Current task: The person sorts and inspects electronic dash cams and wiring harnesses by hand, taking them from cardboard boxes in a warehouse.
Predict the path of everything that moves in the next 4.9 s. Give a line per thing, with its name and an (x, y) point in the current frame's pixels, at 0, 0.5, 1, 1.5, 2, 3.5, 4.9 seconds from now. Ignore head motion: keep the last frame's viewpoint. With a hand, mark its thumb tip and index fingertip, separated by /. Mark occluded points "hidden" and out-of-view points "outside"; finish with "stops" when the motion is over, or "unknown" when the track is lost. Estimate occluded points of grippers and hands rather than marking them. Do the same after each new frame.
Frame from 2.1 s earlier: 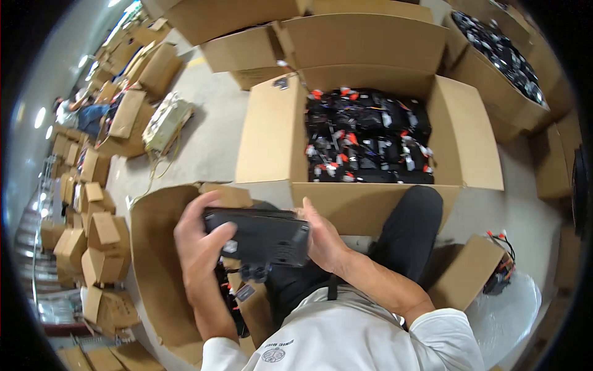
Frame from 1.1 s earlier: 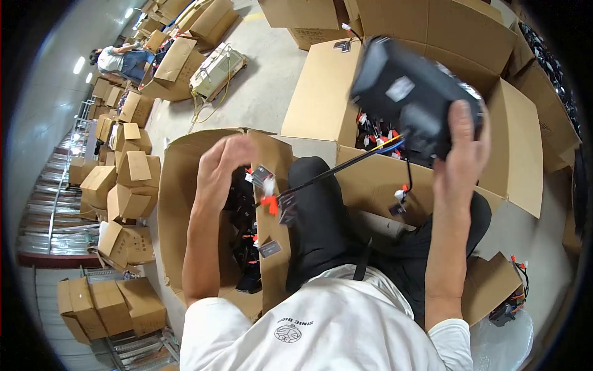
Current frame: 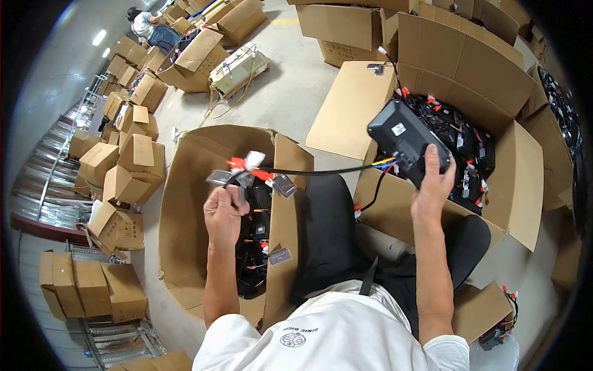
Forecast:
black display unit with mount and wiring: (408, 141) (378, 158) (433, 149) (459, 155) (399, 241) hidden hidden
black display unit with speaker holes: hidden hidden hidden hidden hidden (171, 187) (441, 216)
left hand: (220, 190)/(234, 188) (284, 181)/(287, 188) (260, 175)/(271, 180) (270, 194)/(279, 196) (249, 189)/(268, 195) unknown
right hand: (435, 147)/(439, 145) (403, 161)/(419, 149) (462, 163)/(470, 157) (486, 171)/(493, 165) (418, 240)/(437, 217) (183, 209)/(173, 136) (478, 123)/(438, 161)

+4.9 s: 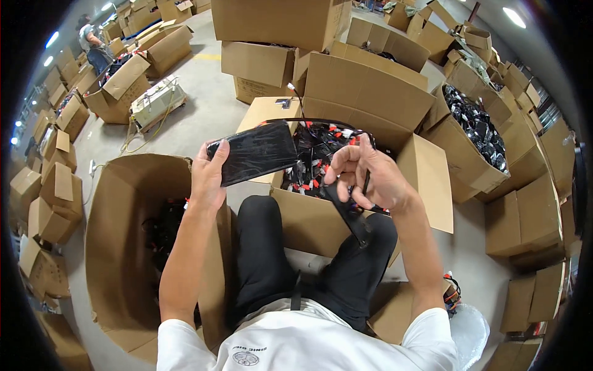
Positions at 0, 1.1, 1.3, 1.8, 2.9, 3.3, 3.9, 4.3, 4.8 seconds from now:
black display unit with glossy screen: (253, 153) (287, 233) (305, 240) (345, 215) (377, 202) (377, 190) hidden hidden hidden
black display unit with speaker holes: (348, 210) (295, 228) (309, 238) (350, 217) (378, 201) (377, 188) (384, 192) stops
left hand: (228, 142)/(233, 139) (275, 209)/(274, 201) (295, 214)/(295, 207) (352, 233)/(344, 213) (383, 197)/(373, 190) (376, 191)/(367, 187) (150, 171)/(154, 170) (195, 254)/(180, 250) (199, 260)/(195, 254)
right hand: (370, 133)/(339, 167) (319, 191)/(314, 190) (331, 214)/(322, 218) (398, 184)/(361, 180) (406, 163)/(415, 161) (384, 196)/(381, 196) (380, 178)/(381, 175) (384, 194)/(383, 197) (385, 196)/(385, 198)

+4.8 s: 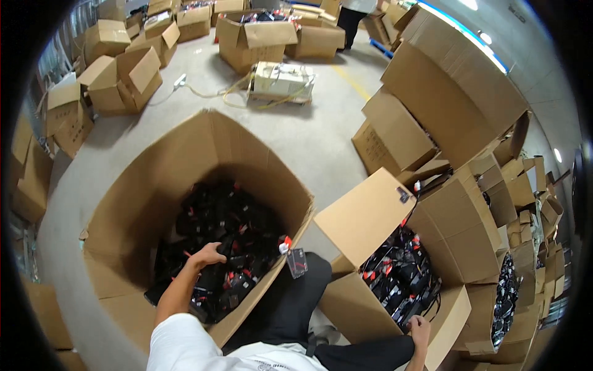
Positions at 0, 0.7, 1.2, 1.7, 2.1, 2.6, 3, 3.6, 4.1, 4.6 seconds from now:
black display unit with film-covered screen: (222, 256) (381, 286) (425, 325) (407, 317) (387, 258) (371, 281) (395, 305) (401, 302) (434, 331) (445, 263)
black display unit with mount and white label: hidden hidden hidden (252, 226) (307, 235) (351, 255) (368, 269) (392, 293) (435, 333) (446, 258)
left hand: (226, 261)/(224, 248) (269, 214)/(283, 195) (260, 265)/(252, 259) (251, 226)/(252, 228) (287, 250)/(307, 235) (341, 272)/(352, 258) (359, 283)/(364, 269) (373, 328)/(366, 333) (424, 336)/(412, 302) (441, 265)/(437, 256)
right hand: (414, 319)/(412, 319) (373, 307)/(371, 284) (417, 339)/(420, 327) (400, 331)/(404, 318) (377, 284)/(375, 270) (337, 298)/(342, 280) (407, 315)/(419, 294) (394, 322)/(414, 310) (446, 334)/(464, 316) (423, 330)/(421, 314)

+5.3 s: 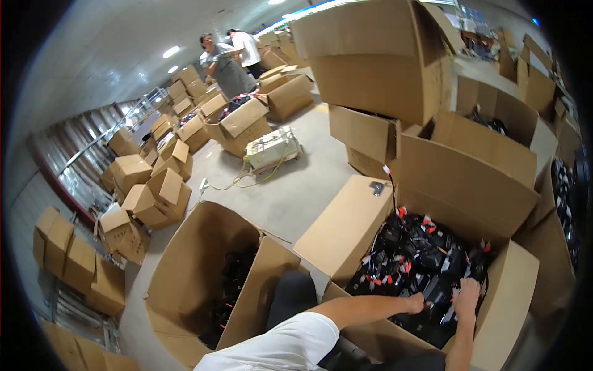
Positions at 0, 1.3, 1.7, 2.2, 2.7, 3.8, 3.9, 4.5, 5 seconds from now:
left hand: (430, 303)/(420, 301) (355, 266)/(354, 261) (355, 264)/(355, 260) (355, 264)/(354, 260) (355, 264)/(354, 261) (297, 241)/(299, 240) (254, 228)/(255, 228) (233, 309)/(232, 311) (258, 304)/(260, 292)
right hand: (454, 294)/(461, 283) (451, 314)/(456, 314) (451, 316)/(456, 312) (451, 315)/(455, 315) (451, 315)/(455, 313) (445, 318)/(449, 316) (443, 314)/(447, 314) (452, 322)/(455, 321) (461, 324)/(465, 323)

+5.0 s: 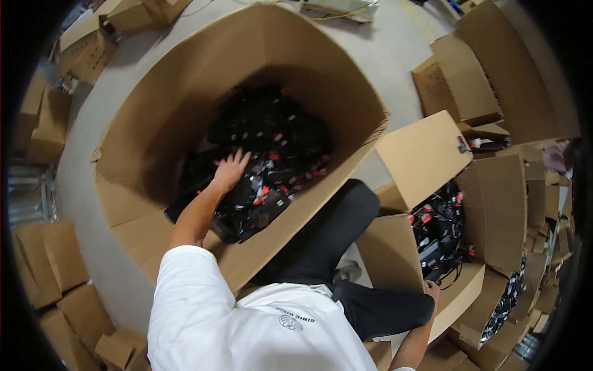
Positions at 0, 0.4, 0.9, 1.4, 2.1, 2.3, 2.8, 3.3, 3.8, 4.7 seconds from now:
black display unit with glossy screen and red plugs: hidden (229, 158) (218, 7) (487, 167) (442, 174) (407, 168) (351, 200) (359, 228) (425, 236) (415, 236)
black display unit with speaker holes and colored wires: hidden hidden (178, 108) (349, 236) (323, 250) (337, 228) (338, 210) (354, 216) (409, 224) (414, 232)
left hand: (238, 170)/(246, 154) (223, 162)/(222, 157) (155, 11)/(160, 23) (476, 120)/(448, 147) (430, 170)/(424, 158) (396, 156)/(394, 122) (330, 160)/(332, 153) (361, 230)/(362, 178) (412, 260)/(410, 231) (419, 238)/(414, 234)
right hand: (425, 282)/(425, 282) (419, 280)/(419, 278) (442, 240)/(442, 231) (403, 206)/(350, 147) (347, 276)/(330, 224) (355, 261)/(357, 224) (364, 237)/(366, 215) (372, 235)/(376, 221) (409, 281)/(420, 261) (436, 255)/(446, 251)

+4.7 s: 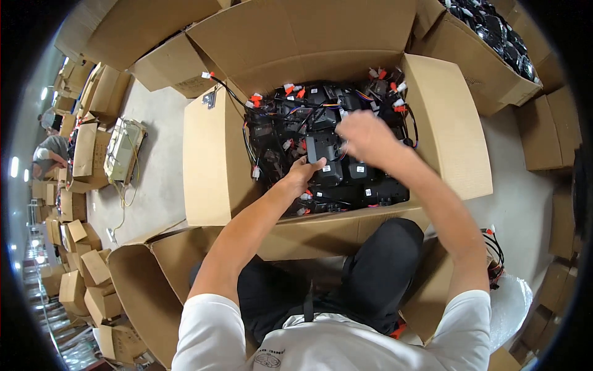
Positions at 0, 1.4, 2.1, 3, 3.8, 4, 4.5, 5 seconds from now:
black display unit with speaker holes and colored wires: (324, 156) (312, 167) stops
black display unit with bracket and colored wires: hidden hidden (227, 322) (181, 312) (232, 321) (229, 304) (255, 276) (264, 312)
black display unit with wiring harness: hidden hidden hidden (208, 350) (192, 327) (191, 312) (210, 282) (190, 286)
left hand: (326, 159)/(324, 160) (242, 320)/(225, 313) (227, 326)/(228, 326) (173, 323)/(174, 314) (139, 298)/(143, 284) (138, 286)/(147, 272) (216, 304)/(213, 293) (187, 300)/(173, 283)
right hand: (348, 148)/(345, 132) (314, 183)/(310, 176) (311, 197)/(317, 193) (206, 324)/(196, 294) (235, 316)/(215, 312) (230, 308)/(216, 279) (266, 253)/(242, 253) (270, 325)/(265, 297)

